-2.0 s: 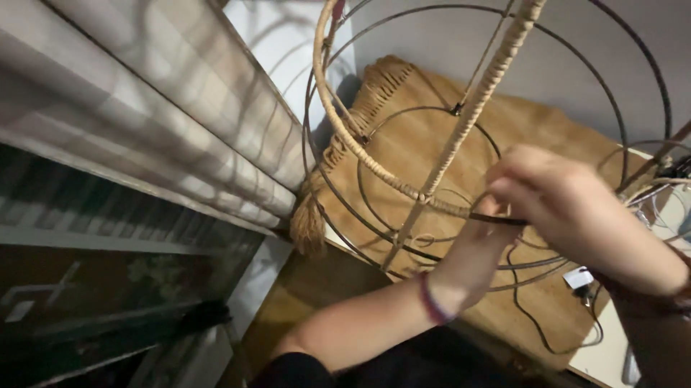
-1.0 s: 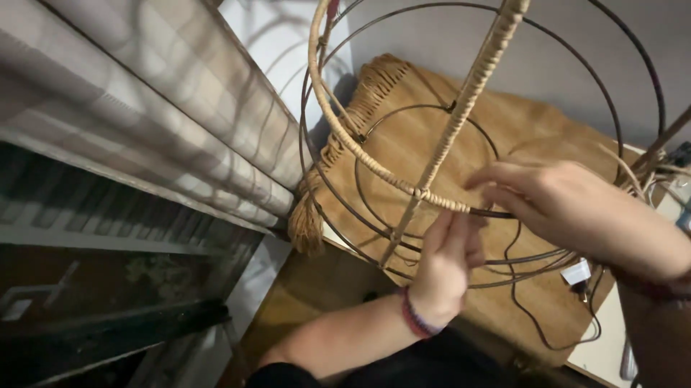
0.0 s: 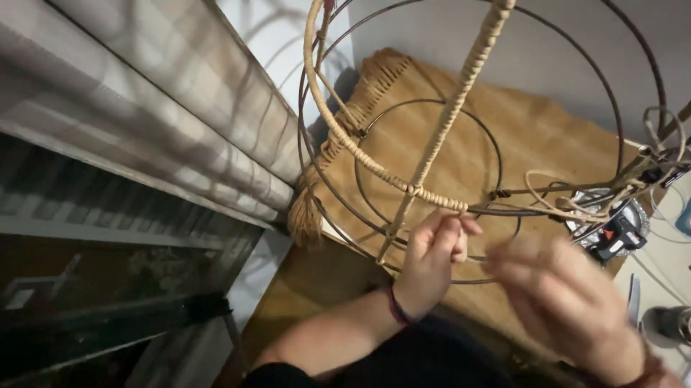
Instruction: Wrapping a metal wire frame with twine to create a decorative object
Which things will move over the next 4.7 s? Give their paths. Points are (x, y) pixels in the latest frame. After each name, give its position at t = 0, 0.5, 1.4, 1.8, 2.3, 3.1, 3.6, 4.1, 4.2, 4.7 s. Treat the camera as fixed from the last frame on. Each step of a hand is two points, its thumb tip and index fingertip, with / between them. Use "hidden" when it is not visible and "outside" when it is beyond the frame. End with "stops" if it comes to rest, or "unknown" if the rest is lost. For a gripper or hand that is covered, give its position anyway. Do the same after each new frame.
tan twine: (529, 210) (476, 210) (496, 218) (470, 207) (483, 229) (538, 217) (474, 204) (506, 240) (526, 218) (528, 236)
left hand: (455, 219)/(474, 232) (513, 206)/(514, 196) (454, 220)/(466, 237) (461, 209)/(466, 221) (454, 223)/(477, 231) (469, 232)/(478, 234) (479, 186)/(488, 196) (458, 221)/(483, 233) (447, 219)/(498, 218) (480, 226)/(493, 234)
right hand: (500, 283)/(491, 270) (484, 182)/(486, 195) (510, 267)/(493, 244) (466, 199)/(445, 196) (498, 252)/(513, 292) (549, 334)/(531, 307) (480, 194)/(468, 181) (522, 253)/(534, 260) (506, 284)/(529, 288) (564, 314)/(555, 295)

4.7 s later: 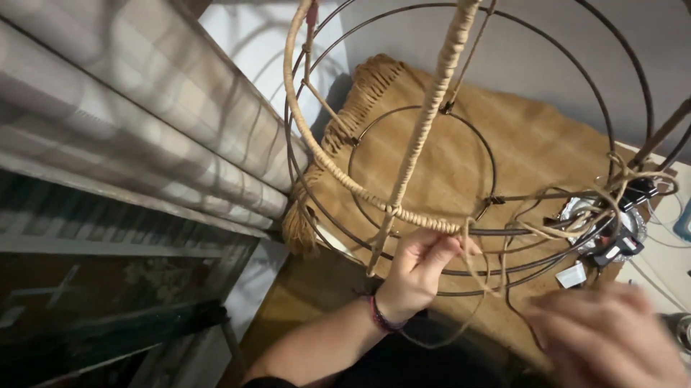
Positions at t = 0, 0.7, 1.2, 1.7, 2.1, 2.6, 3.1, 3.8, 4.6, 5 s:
tan twine: (505, 253) (524, 235) (525, 238) (518, 248) (513, 247) (530, 236) (537, 231) (541, 234) (528, 233) (533, 229)
black binder clip: (637, 190) (637, 190) (638, 196) (620, 210) (616, 202) (623, 199) (632, 194) (640, 197) (617, 195) (623, 195)
left hand: (459, 242)/(474, 249) (455, 241)/(462, 252) (462, 244)/(466, 256) (458, 252)/(466, 253) (454, 244)/(462, 257) (456, 244)/(462, 261) (456, 241)/(466, 256) (461, 248)/(467, 263) (453, 245)/(469, 258) (453, 249)/(459, 266)
right hand: (539, 336)/(530, 316) (669, 215)/(689, 221) (621, 211)/(609, 180) (616, 240)/(610, 248) (616, 229)/(611, 213) (626, 228)/(663, 209) (630, 208)/(645, 211) (632, 199)/(645, 204) (622, 202)/(647, 201) (639, 193)/(634, 212)

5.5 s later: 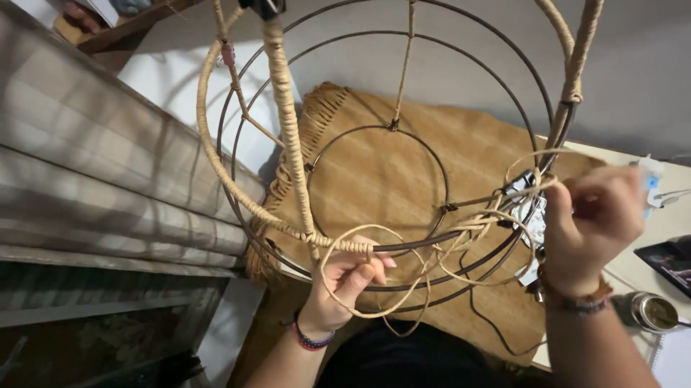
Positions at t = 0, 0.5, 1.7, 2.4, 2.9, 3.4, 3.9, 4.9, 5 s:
tan twine: (448, 239) (449, 241) (437, 244) (376, 273) (380, 302) (441, 255) (488, 219) (477, 240) (476, 233)
black binder clip: (520, 184) (528, 187) (650, 246) (381, 241) (366, 250) (373, 242) stops
left hand: (369, 266)/(385, 280) (369, 267)/(386, 282) (368, 263)/(382, 272) (368, 264)/(380, 269) (365, 267)/(379, 270) (432, 348)/(446, 339) outside/(436, 340) (495, 335)/(489, 338) (494, 341)/(488, 335)
right hand: (554, 185)/(567, 201) (555, 198)/(521, 206) (654, 255)/(648, 235) (388, 254)/(359, 227) (369, 262)/(366, 240) (538, 358)/(454, 306) (577, 292)/(567, 278) (602, 326)/(548, 293) (578, 332)/(556, 324)

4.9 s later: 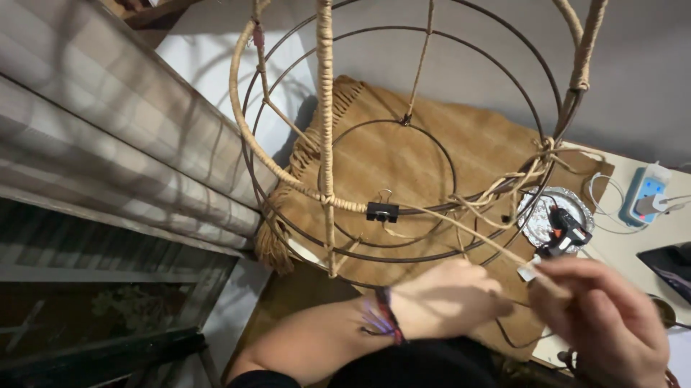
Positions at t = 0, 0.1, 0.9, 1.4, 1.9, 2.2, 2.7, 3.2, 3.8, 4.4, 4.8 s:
tan twine: (480, 221) (480, 214) (461, 212) (455, 227) (466, 246) (497, 208) (487, 204) (484, 206) (489, 227) (487, 209) (486, 211)
left hand: (492, 312)/(487, 315) (492, 312)/(486, 307) (450, 280)/(447, 239) (443, 314)/(449, 315) (458, 349)/(462, 336) (460, 306)/(489, 304) (466, 270)/(480, 242) (490, 311)/(509, 298) (482, 284)/(501, 276) (489, 320)/(514, 293) (454, 337)/(464, 338)
right hand: (592, 295)/(545, 269) (571, 308)/(551, 302) (467, 245)/(475, 242) (527, 314)/(476, 299) (545, 306)/(488, 281) (464, 334)/(457, 288) (578, 215)/(573, 236) (578, 344)/(551, 341) (513, 342)/(489, 348) (558, 310)/(519, 316) (570, 316)/(519, 308)

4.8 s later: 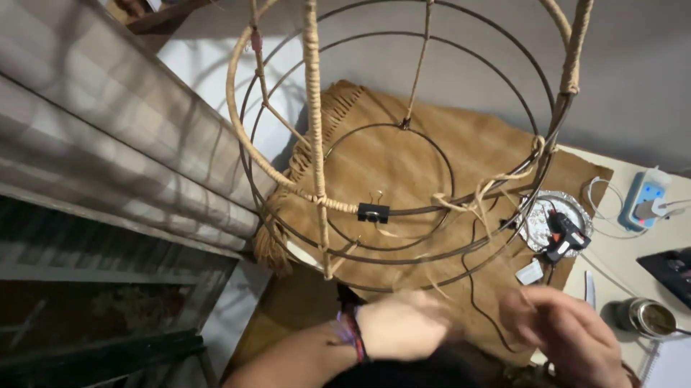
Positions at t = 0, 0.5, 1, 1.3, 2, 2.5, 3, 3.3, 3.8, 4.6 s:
tan twine: (478, 210) (482, 214) (495, 259) (511, 202) (499, 221) (461, 240) (482, 225) (467, 204) (489, 217) (494, 219)
left hand: (446, 334)/(456, 336) (441, 328)/(447, 322) (487, 208)/(483, 196) (504, 319)/(504, 307) (462, 360)/(453, 362) (463, 328)/(457, 319) (482, 244)/(467, 179) (489, 225)/(498, 207) (491, 325)/(497, 327) (444, 321)/(444, 324)
right hand: (559, 313)/(511, 306) (535, 296)/(491, 262) (517, 338)/(524, 343) (573, 262)/(527, 241) (557, 310)/(514, 275) (573, 307)/(506, 289) (475, 308)/(479, 303) (501, 293)/(497, 287) (537, 365)/(521, 364) (561, 324)/(515, 318)

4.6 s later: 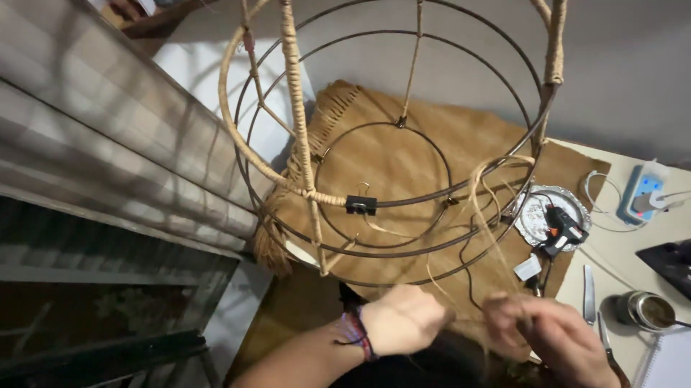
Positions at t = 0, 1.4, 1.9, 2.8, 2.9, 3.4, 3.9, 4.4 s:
tan twine: (480, 221) (448, 226) (433, 245) (474, 233) (477, 230) (440, 241) (486, 239) (459, 237)
left hand: (435, 324)/(436, 327) (455, 310)/(462, 322) (435, 311)/(452, 300) (437, 269)/(460, 258) (459, 265)/(457, 217) (432, 295)/(479, 263) (445, 316)/(454, 335) (434, 323)/(446, 326)
right hand: (546, 324)/(502, 319) (539, 294)/(507, 291) (507, 309)/(467, 285) (468, 315)/(467, 315) (477, 291)/(474, 286) (454, 324)/(443, 317) (472, 306)/(447, 290) (527, 298)/(478, 273)

